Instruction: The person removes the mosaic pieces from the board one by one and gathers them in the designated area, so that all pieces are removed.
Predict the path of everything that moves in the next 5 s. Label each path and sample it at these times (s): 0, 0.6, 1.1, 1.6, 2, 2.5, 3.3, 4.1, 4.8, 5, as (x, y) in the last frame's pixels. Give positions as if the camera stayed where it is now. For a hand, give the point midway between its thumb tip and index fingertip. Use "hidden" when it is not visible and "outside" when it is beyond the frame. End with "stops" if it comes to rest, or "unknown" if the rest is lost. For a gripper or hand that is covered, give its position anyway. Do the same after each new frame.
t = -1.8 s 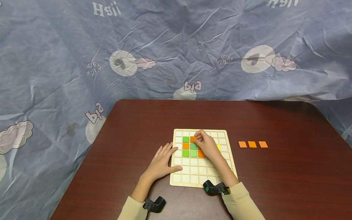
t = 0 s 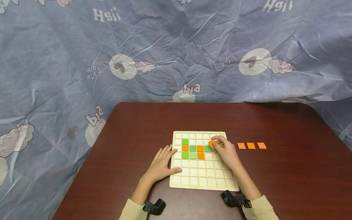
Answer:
orange square tile: (212, 144) (226, 143) (250, 143) (270, 143) (272, 144) stops
right hand: (215, 141) (230, 140) (255, 140) (276, 139) (277, 140) (278, 142) (279, 142) (281, 141) (269, 138) (258, 138)

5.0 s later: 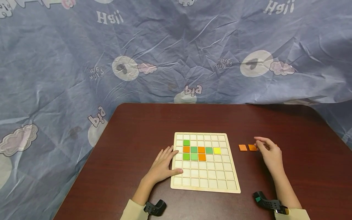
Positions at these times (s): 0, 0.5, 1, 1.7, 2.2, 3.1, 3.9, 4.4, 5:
lime green square tile: (186, 143) (186, 143) (186, 143) (186, 143) (186, 143) (186, 143) (186, 143) (190, 142) (199, 144)
right hand: (260, 140) (229, 141) (200, 139) (191, 140) (191, 142) (190, 143) (190, 143) (194, 141) (204, 142)

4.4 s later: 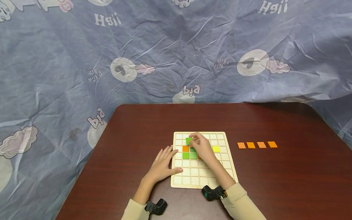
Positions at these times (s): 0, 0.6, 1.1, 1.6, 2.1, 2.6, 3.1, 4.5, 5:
lime green square tile: (189, 141) (199, 143) (213, 144) (232, 145) (260, 145) (282, 143) stops
right hand: (193, 140) (203, 140) (218, 141) (235, 141) (264, 141) (285, 140) (288, 139) (285, 140) (263, 138)

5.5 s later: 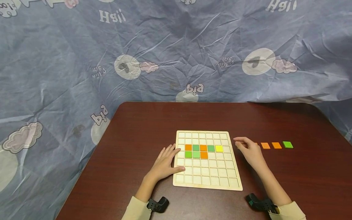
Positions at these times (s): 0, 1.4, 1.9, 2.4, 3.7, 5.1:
yellow square tile: (219, 149) (219, 148) (219, 148) (219, 148) (238, 149) (248, 154)
right hand: (239, 140) (223, 147) (223, 148) (223, 147) (241, 146) (251, 152)

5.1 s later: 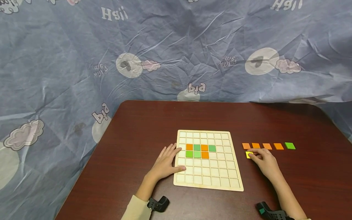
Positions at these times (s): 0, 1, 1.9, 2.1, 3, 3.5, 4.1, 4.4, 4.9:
sea green square tile: (212, 149) (212, 149) (212, 149) (212, 149) (211, 148) (211, 148) (212, 148) (212, 148) (224, 148)
right hand: (253, 152) (255, 151) (220, 146) (214, 146) (215, 147) (215, 147) (215, 147) (216, 146) (226, 145)

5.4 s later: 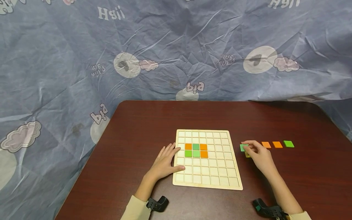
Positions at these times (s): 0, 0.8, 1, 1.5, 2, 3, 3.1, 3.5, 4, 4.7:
sea green square tile: (244, 147) (260, 150) (260, 151) (260, 152) stops
right hand: (247, 144) (265, 146) (266, 147) (263, 149) (261, 150) (261, 151) (261, 151) (264, 150) (263, 147) (220, 145)

